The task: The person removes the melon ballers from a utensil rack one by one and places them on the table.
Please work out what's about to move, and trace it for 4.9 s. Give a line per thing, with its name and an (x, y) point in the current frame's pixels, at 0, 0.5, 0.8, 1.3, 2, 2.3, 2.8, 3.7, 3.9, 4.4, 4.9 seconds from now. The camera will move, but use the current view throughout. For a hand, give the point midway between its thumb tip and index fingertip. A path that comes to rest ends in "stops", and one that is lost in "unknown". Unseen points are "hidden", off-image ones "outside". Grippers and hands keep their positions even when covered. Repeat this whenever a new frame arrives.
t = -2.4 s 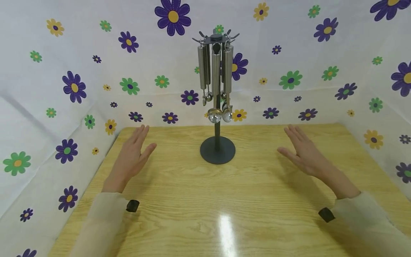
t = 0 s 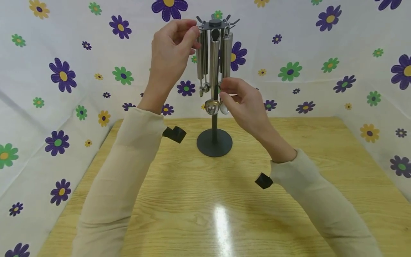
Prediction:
large steel melon baller: (215, 73) (212, 72) (213, 73) (213, 77) (218, 76) (233, 83) (258, 101) (262, 128) (258, 133) (252, 140) (249, 142)
left hand: (197, 32) (204, 31) (205, 31) (207, 31) (206, 32) stops
right hand: (222, 90) (216, 84) (215, 81) (210, 78) (215, 78) (229, 83) (252, 101) (257, 125) (254, 129) (248, 136) (245, 137)

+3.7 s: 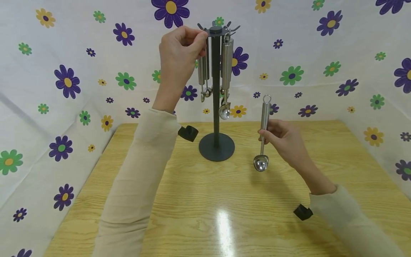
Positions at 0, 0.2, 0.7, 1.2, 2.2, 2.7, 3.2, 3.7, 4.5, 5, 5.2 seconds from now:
large steel melon baller: (264, 132) (261, 137) (254, 144) (251, 146) (247, 149) (247, 150) (245, 151) (245, 153) (243, 156) stops
right hand: (260, 129) (257, 133) (250, 140) (248, 141) (245, 143) (244, 144) (243, 145) (242, 149) (242, 148) (243, 128) (242, 119)

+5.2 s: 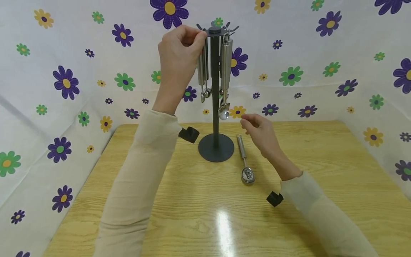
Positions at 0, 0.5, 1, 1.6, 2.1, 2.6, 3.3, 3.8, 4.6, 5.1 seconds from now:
large steel melon baller: (226, 77) (226, 77) (226, 77) (225, 77) (223, 79) (228, 79) (237, 78) (257, 107) (267, 141) (263, 149)
right hand: (241, 119) (240, 100) (235, 90) (229, 85) (226, 81) (225, 83) (232, 83) (252, 108) (262, 139) (259, 146)

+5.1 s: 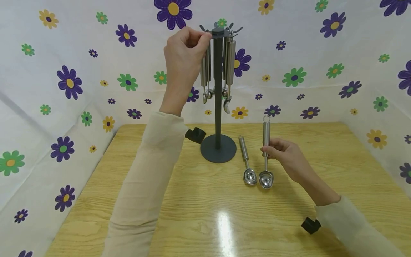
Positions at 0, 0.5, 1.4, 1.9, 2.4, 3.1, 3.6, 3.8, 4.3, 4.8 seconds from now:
large steel melon baller: (266, 151) (266, 152) (264, 153) (263, 155) (261, 156) stops
right hand: (262, 147) (262, 146) (261, 146) (260, 147) (258, 150) (257, 151) (258, 150) (260, 144) (253, 115) (242, 88)

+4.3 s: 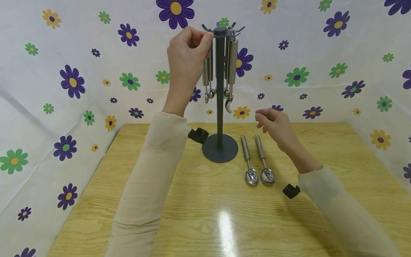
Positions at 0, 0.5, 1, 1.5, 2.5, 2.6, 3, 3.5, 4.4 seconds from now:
steel melon baller: (232, 74) (232, 74) (232, 74) (231, 74) (250, 72) (251, 72) (260, 77) (280, 113) (288, 148)
right hand: (255, 115) (244, 87) (236, 74) (228, 74) (244, 71) (246, 71) (254, 79) (274, 110) (282, 142)

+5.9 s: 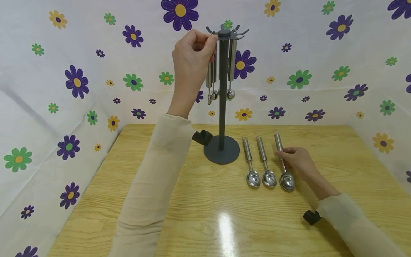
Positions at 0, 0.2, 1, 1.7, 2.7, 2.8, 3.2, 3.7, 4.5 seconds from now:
right hand: (276, 151) (276, 151) (274, 155) (274, 155) (276, 132) (275, 128) (269, 114) (259, 97) (244, 78)

